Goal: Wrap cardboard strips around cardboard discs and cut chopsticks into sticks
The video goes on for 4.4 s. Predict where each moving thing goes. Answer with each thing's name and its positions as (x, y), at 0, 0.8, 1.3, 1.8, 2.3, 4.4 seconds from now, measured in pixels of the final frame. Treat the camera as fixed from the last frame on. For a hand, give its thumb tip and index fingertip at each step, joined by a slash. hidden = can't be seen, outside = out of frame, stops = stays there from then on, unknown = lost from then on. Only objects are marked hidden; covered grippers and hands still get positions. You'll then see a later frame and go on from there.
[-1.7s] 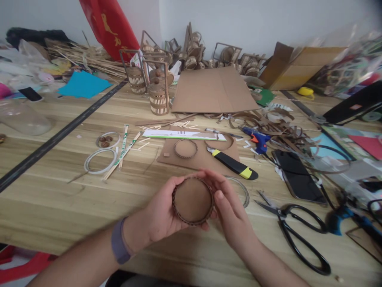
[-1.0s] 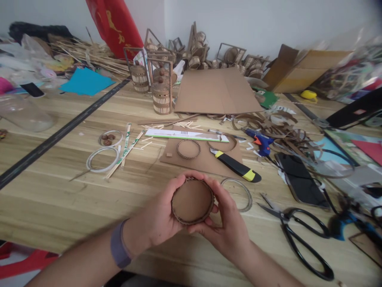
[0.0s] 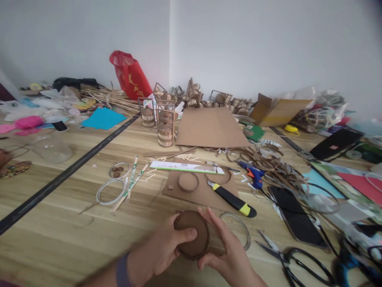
cardboard disc with a strip rim: (191, 234) (165, 195) (168, 198) (173, 205) (176, 211) (180, 215)
left hand: (199, 233)/(197, 217) (165, 188)/(161, 180) (167, 190)/(164, 182) (173, 195)/(170, 187) (178, 199)/(174, 192) (178, 205)/(180, 205)
right hand: (193, 263)/(207, 208) (202, 221)/(194, 219) (181, 220)/(181, 217) (187, 224)/(188, 221) (207, 239)/(196, 233) (249, 222)/(241, 227)

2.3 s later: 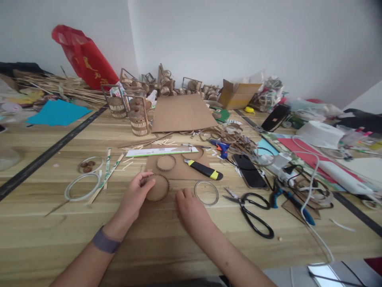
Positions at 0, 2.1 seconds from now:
left hand: (157, 177)/(154, 173) (157, 182)/(159, 183)
right hand: (187, 205)/(178, 203) (216, 181)/(211, 187)

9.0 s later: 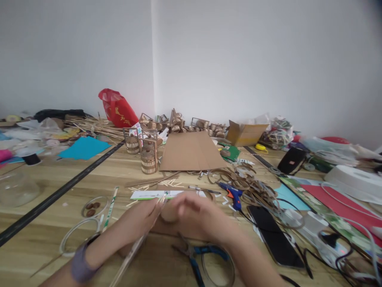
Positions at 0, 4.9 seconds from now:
large flat cardboard sheet: (191, 151) (191, 139)
pair of disposable chopsticks: (138, 242) (191, 164)
left hand: (162, 202)/(159, 218) (195, 143)/(197, 145)
right hand: (189, 189)/(184, 183) (215, 185)/(218, 188)

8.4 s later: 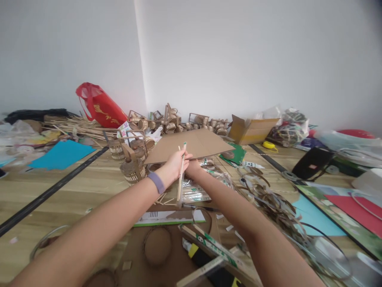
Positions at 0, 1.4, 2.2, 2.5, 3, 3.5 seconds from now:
large flat cardboard sheet: (189, 145) (185, 156) stops
pair of disposable chopsticks: (181, 174) (139, 237) outside outside outside hidden
plastic pack of chopsticks: (196, 192) (195, 196) (184, 191) stops
bunch of wrapped chopsticks: hidden hidden (190, 179) (252, 160) hidden hidden
left hand: (188, 146)/(189, 148) (160, 178)/(164, 189) (114, 284)/outside outside outside outside
right hand: (178, 169)/(178, 163) (205, 188)/(205, 182) (195, 189)/(197, 182) (227, 175)/(230, 172) unknown

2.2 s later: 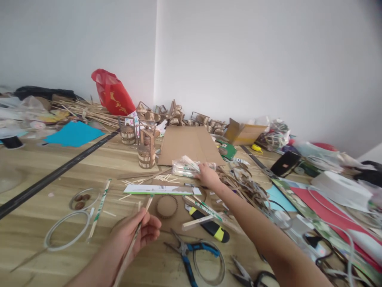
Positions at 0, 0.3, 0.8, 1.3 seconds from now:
pair of disposable chopsticks: (134, 240) (129, 239) outside outside
bunch of wrapped chopsticks: (192, 165) (243, 153) hidden hidden
left hand: (154, 208)/(144, 225) (148, 213)/(136, 229) (121, 230)/(117, 253) (87, 241)/(91, 265)
right hand: (196, 173)/(198, 168) (222, 163)/(225, 161) unknown

